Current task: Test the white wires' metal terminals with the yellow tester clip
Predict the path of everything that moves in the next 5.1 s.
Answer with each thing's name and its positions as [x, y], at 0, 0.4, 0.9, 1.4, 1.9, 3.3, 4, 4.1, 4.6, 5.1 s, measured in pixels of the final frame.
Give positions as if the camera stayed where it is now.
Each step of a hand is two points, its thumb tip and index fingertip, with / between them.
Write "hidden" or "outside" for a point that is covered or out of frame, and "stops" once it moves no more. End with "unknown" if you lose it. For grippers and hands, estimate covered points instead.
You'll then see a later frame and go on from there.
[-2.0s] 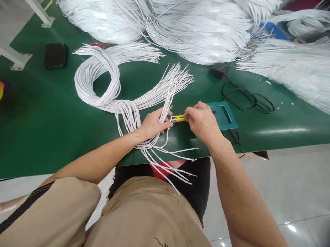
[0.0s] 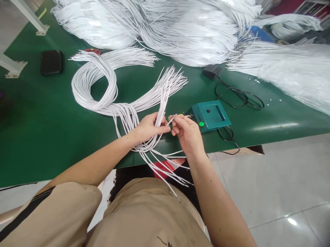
left hand: [171, 130]/[163, 124] [171, 127]/[162, 123] [171, 127]/[163, 124] [171, 126]/[164, 123] [170, 125]/[173, 114] [167, 126]/[168, 116] [169, 124]/[168, 117] [168, 124]/[168, 120] [169, 126]/[170, 127] [166, 117]/[163, 115]
right hand: [174, 116]/[172, 119] [174, 118]/[172, 115] [174, 118]/[172, 118] [174, 116]/[171, 116] [176, 119]/[173, 120] [195, 108]/[198, 97] [154, 148]/[156, 152] [157, 146]/[158, 153] [170, 113]/[169, 118] [169, 117]/[170, 121]

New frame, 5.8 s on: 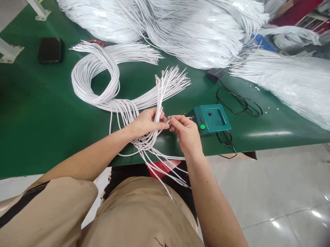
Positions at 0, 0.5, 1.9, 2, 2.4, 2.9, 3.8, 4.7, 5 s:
left hand: [169, 127]/[161, 119] [170, 126]/[162, 120] [168, 125]/[172, 116] [169, 124]/[171, 115] [170, 123]/[169, 114] [169, 125]/[169, 117] [168, 124]/[167, 119] [169, 120]/[165, 125] [168, 116]/[171, 112]
right hand: [170, 118]/[169, 119] [175, 110]/[171, 118] [174, 121]/[170, 126] [175, 121]/[171, 122] [183, 120]/[178, 116] [187, 119]/[178, 118] [155, 139]/[155, 141] [173, 116]/[173, 123] [159, 138]/[159, 142]

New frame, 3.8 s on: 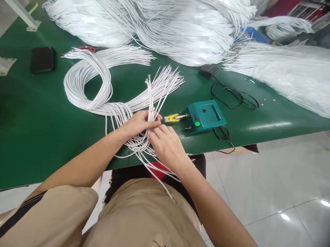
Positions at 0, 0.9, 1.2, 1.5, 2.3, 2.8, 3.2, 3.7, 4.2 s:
left hand: [162, 123]/[162, 119] [162, 120]/[160, 125] [161, 116]/[164, 112] [163, 122]/[162, 113] [163, 126]/[159, 119] [163, 124]/[160, 120] [163, 124]/[159, 121] [162, 123]/[158, 120] [164, 123]/[167, 111]
right hand: [150, 140]/[151, 142] [166, 115]/[166, 122] [155, 138]/[155, 142] [163, 125]/[163, 127] [172, 108]/[167, 113] [165, 116]/[165, 119] [166, 116]/[164, 116] [165, 121]/[168, 122] [166, 117]/[164, 121]

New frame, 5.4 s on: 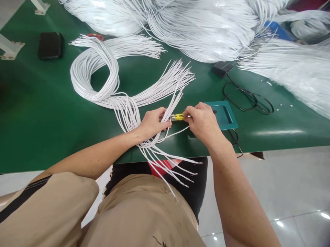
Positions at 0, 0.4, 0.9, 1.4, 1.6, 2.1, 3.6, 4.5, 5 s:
left hand: [171, 124]/[170, 117] [171, 123]/[169, 115] [171, 122]/[171, 116] [173, 127]/[171, 123] [171, 119]/[169, 118] [173, 127]/[167, 122] [172, 127]/[165, 122] [173, 126]/[173, 117] [172, 125]/[174, 112]
right hand: [189, 116]/[185, 117] [202, 107]/[207, 97] [158, 139]/[160, 143] [173, 118]/[173, 125] [167, 124]/[169, 133] [169, 116]/[172, 118] [176, 118]/[174, 114] [177, 119]/[173, 122] [186, 119]/[182, 115]

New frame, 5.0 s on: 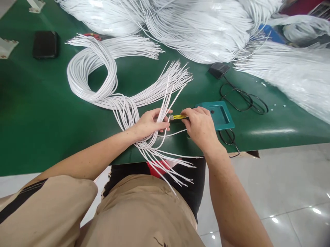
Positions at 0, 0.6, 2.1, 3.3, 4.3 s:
yellow tester clip: [177, 117] [177, 117] [183, 122] hidden [177, 118]
right hand: [185, 119]/[181, 115] [185, 116]/[179, 114] [190, 120]/[181, 120] [176, 118]/[174, 118] [187, 117]/[182, 118]

